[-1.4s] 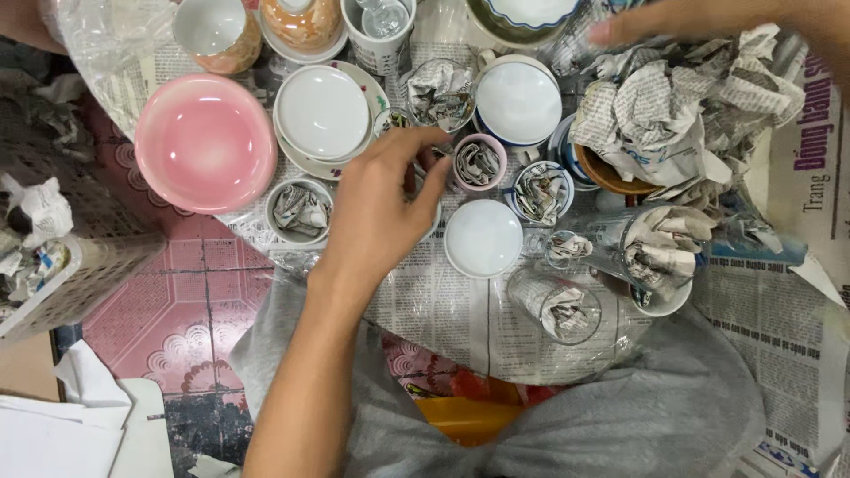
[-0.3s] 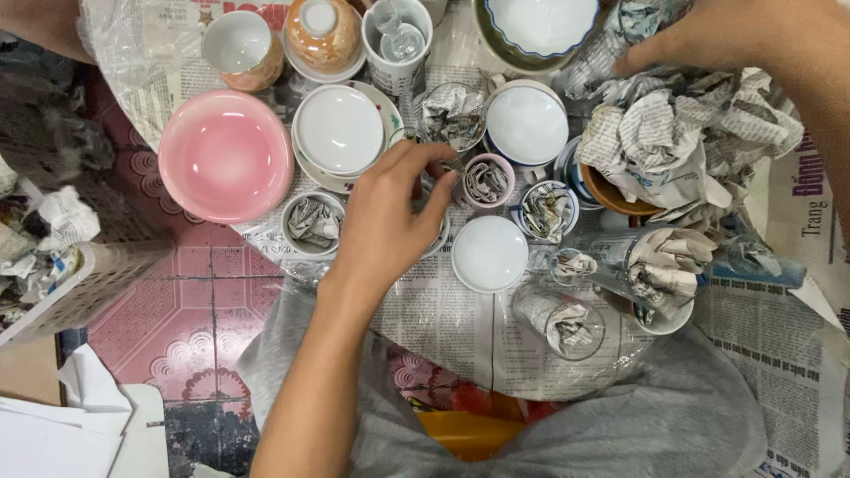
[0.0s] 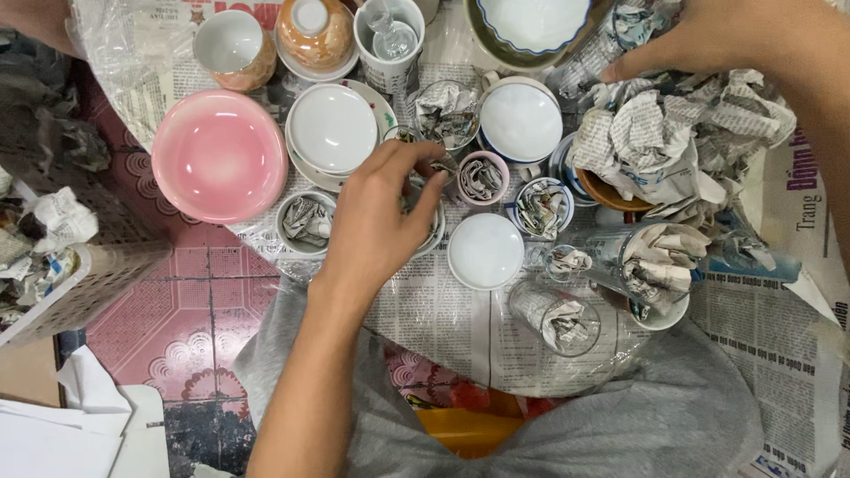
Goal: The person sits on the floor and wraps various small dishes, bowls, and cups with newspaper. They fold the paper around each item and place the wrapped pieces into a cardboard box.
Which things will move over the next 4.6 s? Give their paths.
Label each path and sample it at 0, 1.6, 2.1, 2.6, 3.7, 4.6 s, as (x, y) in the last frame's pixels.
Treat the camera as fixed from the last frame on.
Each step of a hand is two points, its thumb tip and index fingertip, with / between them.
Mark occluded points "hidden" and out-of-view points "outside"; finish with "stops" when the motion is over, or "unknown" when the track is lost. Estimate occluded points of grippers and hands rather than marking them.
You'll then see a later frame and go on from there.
stack of scalloped blue-rimmed bowl and green bowl: (531, 24) (531, 24) (531, 24) (531, 24) (538, 8) outside
tall clear glass stuffed with newspaper: (614, 40) hidden hidden hidden hidden outside
left hand: (439, 181)/(437, 153) (454, 236)/(401, 172) (447, 214)/(407, 169) (443, 171)/(419, 160) (514, 40)/(495, 1) outside

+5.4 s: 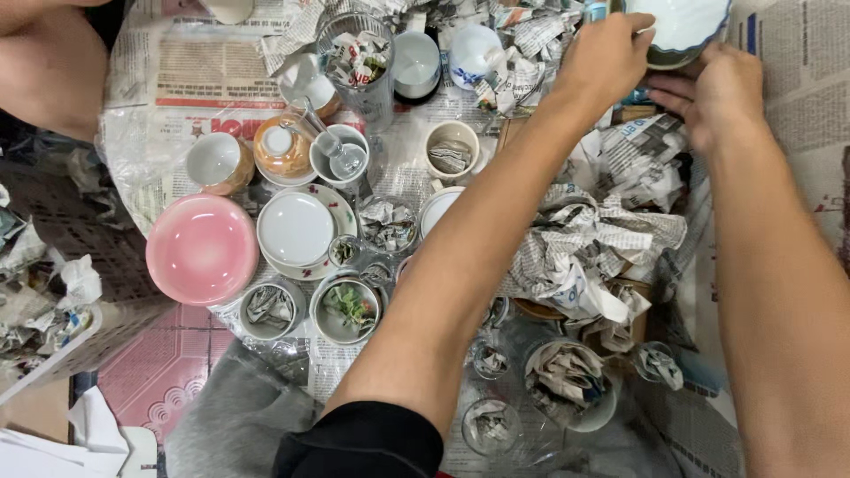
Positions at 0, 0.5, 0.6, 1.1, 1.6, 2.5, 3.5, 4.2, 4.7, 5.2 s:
stack of scalloped blue-rimmed bowl and green bowl: (680, 24) (650, 80) stops
small newspaper scrap: (511, 82) (511, 82) (511, 82) (518, 92) (400, 125) hidden hidden hidden hidden hidden
wide clear glass stuffed with newspaper: (386, 223) (386, 223) (386, 223) (386, 223) (386, 223) (386, 223) (390, 233) (410, 182) (488, 113) (477, 121)
shot glass with dark colored paper: (345, 251) (345, 251) (345, 251) (345, 251) (345, 251) (345, 251) (345, 251) (345, 251) (358, 247) (360, 242)
left hand: (649, 32)/(650, 15) (426, 256)/(431, 224) (397, 292)/(398, 255) (377, 305)/(376, 270) (379, 300)/(377, 265) (380, 296)/(378, 256) (375, 310)/(351, 231) (368, 305)/(381, 253) (369, 301)/(380, 258) (374, 296)/(379, 252)
right hand: (706, 49)/(682, 41) (603, 139)/(606, 118) (541, 167)/(538, 130) (526, 142)/(527, 92) (420, 151)/(399, 124) (459, 85)/(468, 64) (406, 269)/(361, 201) (417, 220)/(396, 140) (478, 138)/(497, 74) (432, 217)/(420, 167)

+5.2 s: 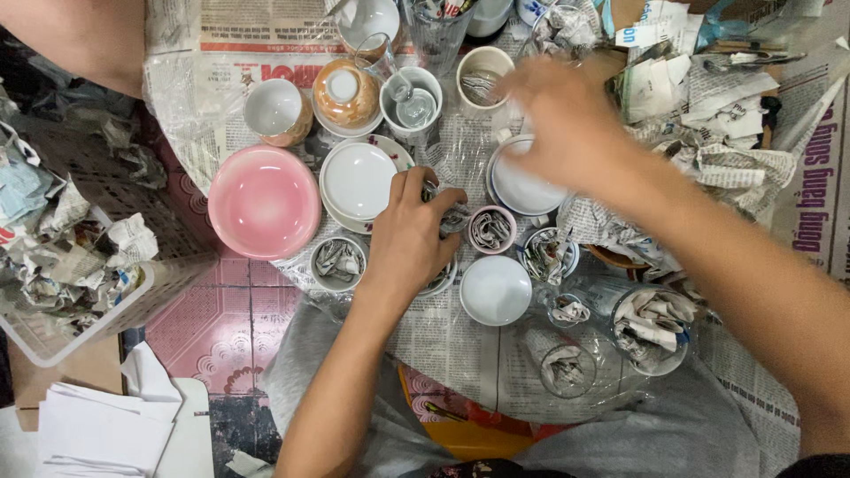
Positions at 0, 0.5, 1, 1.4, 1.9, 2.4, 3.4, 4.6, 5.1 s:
shot glass with dark colored paper: (429, 190) (427, 196) (431, 178) (434, 155) stops
shot glass with gray newspaper: (454, 216) (458, 217) (463, 178) (470, 128) stops
small pink cup stuffed with newspaper: (491, 230) (491, 230) (491, 230) (491, 230) (491, 230) (503, 237) (498, 207) (495, 167) (495, 167)
white bowl stacked on handled soup cups: (526, 179) (526, 179) (526, 179) (526, 179) (526, 179) (526, 186) (544, 143) (550, 134) (550, 134)
large wad of crumpled newspaper: (651, 193) (651, 193) (651, 193) (651, 193) (651, 193) (651, 193) (651, 193) (735, 296) hidden
brown wooden bowl: (612, 256) (612, 256) (612, 256) (612, 256) (612, 256) (612, 256) (612, 256) (612, 256) (641, 214)
left hand: (454, 243)/(461, 196) (443, 246)/(457, 195) (432, 204)/(440, 153) (437, 181)/(437, 137) (436, 187)/(427, 122) (498, 271)/(503, 208) (499, 235)/(497, 186) (627, 263)/(601, 186) (612, 239)/(583, 199)
right hand: (511, 157)/(499, 103) (467, 243)/(465, 198) (471, 205)/(461, 144) (468, 152)/(470, 104) (534, 161)/(534, 118) (533, 242)/(511, 132) (546, 195)/(517, 116) (656, 243)/(640, 168) (763, 155)/(768, 86)

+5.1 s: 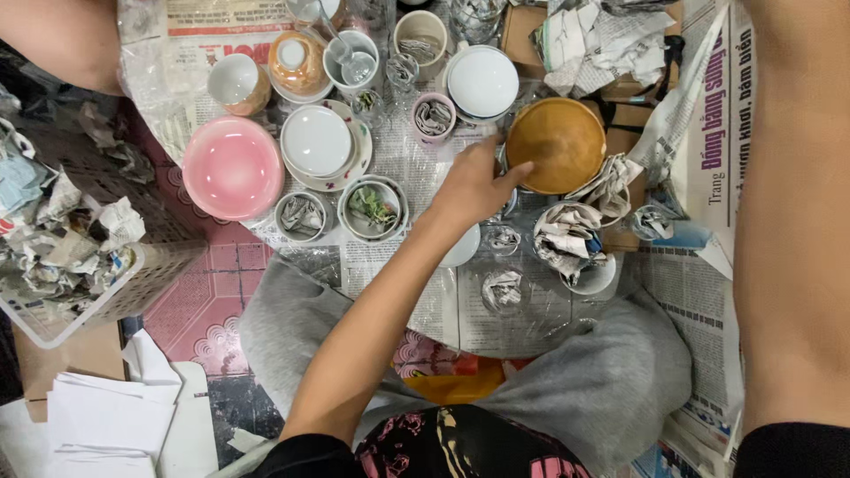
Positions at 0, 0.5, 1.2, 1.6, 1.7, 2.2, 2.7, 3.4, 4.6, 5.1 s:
brown wooden bowl: (555, 145) (553, 145) (164, 76) (151, 87) (154, 80) (160, 70) stops
small plain white bowl: (460, 244) (460, 244) (460, 244) (460, 244) (460, 244) (460, 244) (445, 239) (436, 200) (439, 180) (439, 180)
folded newspaper piece with blue print: (568, 40) (568, 40) (568, 40) (568, 40) (568, 40) (568, 40) (568, 40) (568, 40) (561, 23) (539, 42)
left hand: (525, 165)/(501, 135) (511, 154)/(508, 139) (154, 114)/(153, 97) (150, 118)/(152, 113) (157, 117)/(151, 113) (157, 116)/(145, 111) (439, 264)/(451, 186) (422, 223)/(442, 148) (562, 26)/outside (542, 32)/outside
right hand: (614, 59)/outside (577, 132)/(587, 109) (473, 131)/(478, 79) (507, 150)/(509, 112) (552, 135)/(548, 102) (546, 146)/(548, 121) (547, 162)/(536, 125) (543, 151)/(535, 123) (540, 159)/(539, 129) (534, 154)/(530, 122)

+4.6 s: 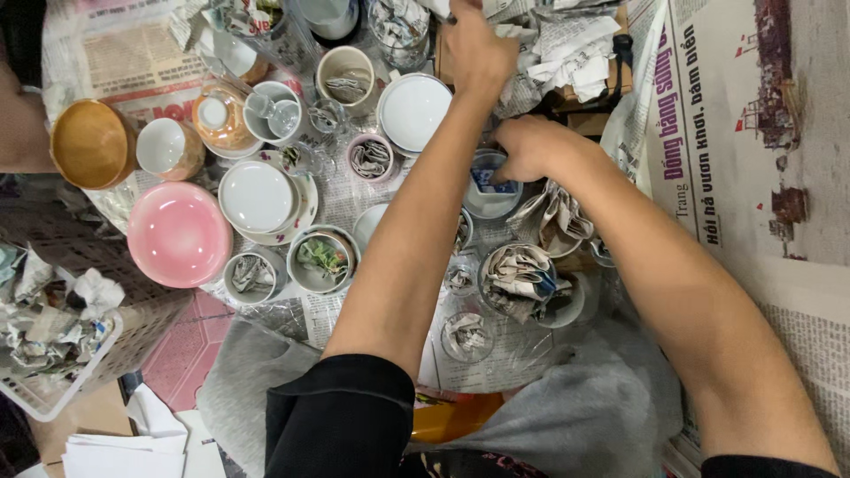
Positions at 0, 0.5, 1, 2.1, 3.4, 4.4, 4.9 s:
stack of blue-and-white dishes: (491, 183) (485, 180) (489, 172) (519, 112) (512, 31) (509, 53) (506, 71)
folded newspaper piece with blue print: (505, 33) (469, 70) (129, 130) (146, 139) stops
left hand: (507, 35)/(463, 6) (472, 58)/(444, 12) (148, 127)/(55, 87) (504, 124)/(482, 85) outside/(480, 12) unknown
right hand: (500, 183)/(497, 148) (491, 179)/(486, 141) (498, 172)/(496, 155) (535, 112)/(514, 98) outside (567, 166)/(555, 113) (574, 223)/(557, 205)

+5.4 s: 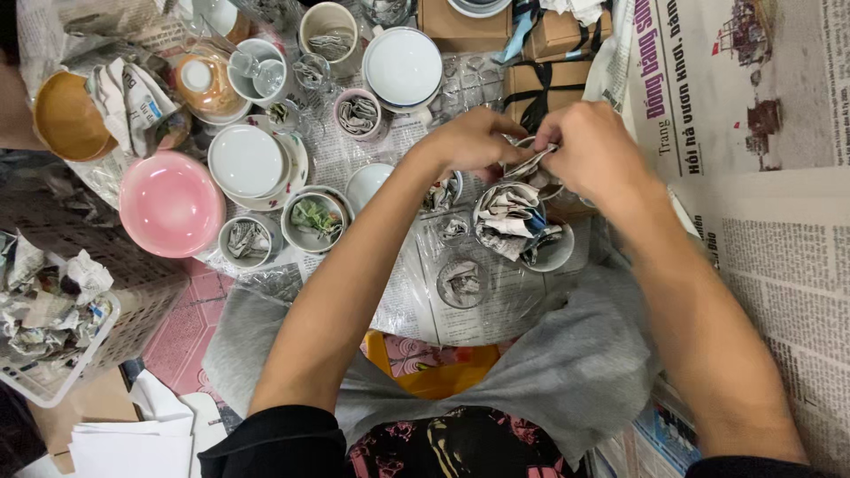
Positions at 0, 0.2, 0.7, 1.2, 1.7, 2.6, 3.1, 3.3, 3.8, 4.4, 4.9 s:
red and cream cup stuffed with newspaper: (534, 166) (537, 164) (541, 169) (542, 166) (538, 163) (543, 159) (430, 30) (402, 49) (408, 48) (412, 42) (398, 36)
small slender glass with bluish newspaper: (596, 189) (596, 189) (596, 189) (596, 189) (596, 189) (645, 75) (561, 45) (520, 31) (504, 29) stops
small white cup with newspaper inside: hidden hidden hidden hidden hidden hidden (525, 163) (525, 163) (525, 163) (515, 148) (480, 87)
left hand: (528, 158)/(526, 139) (530, 167)/(524, 143) (535, 186)/(524, 149) (536, 184)/(533, 159) (533, 176)/(532, 142) (541, 163)/(545, 126) (430, 54)/(417, 12) (394, 49)/(378, 28) (382, 48)/(377, 38) (397, 36)/outside (481, 219)/(476, 140)
right hand: (548, 155)/(539, 143) (557, 164)/(549, 150) (555, 178)/(544, 136) (549, 173)/(540, 145) (581, 211)/(586, 151) (639, 93)/(665, 47) (557, 61)/(576, 13) (500, 46)/outside (487, 50)/outside (533, 142)/(530, 126) (499, 81)/(506, 68)

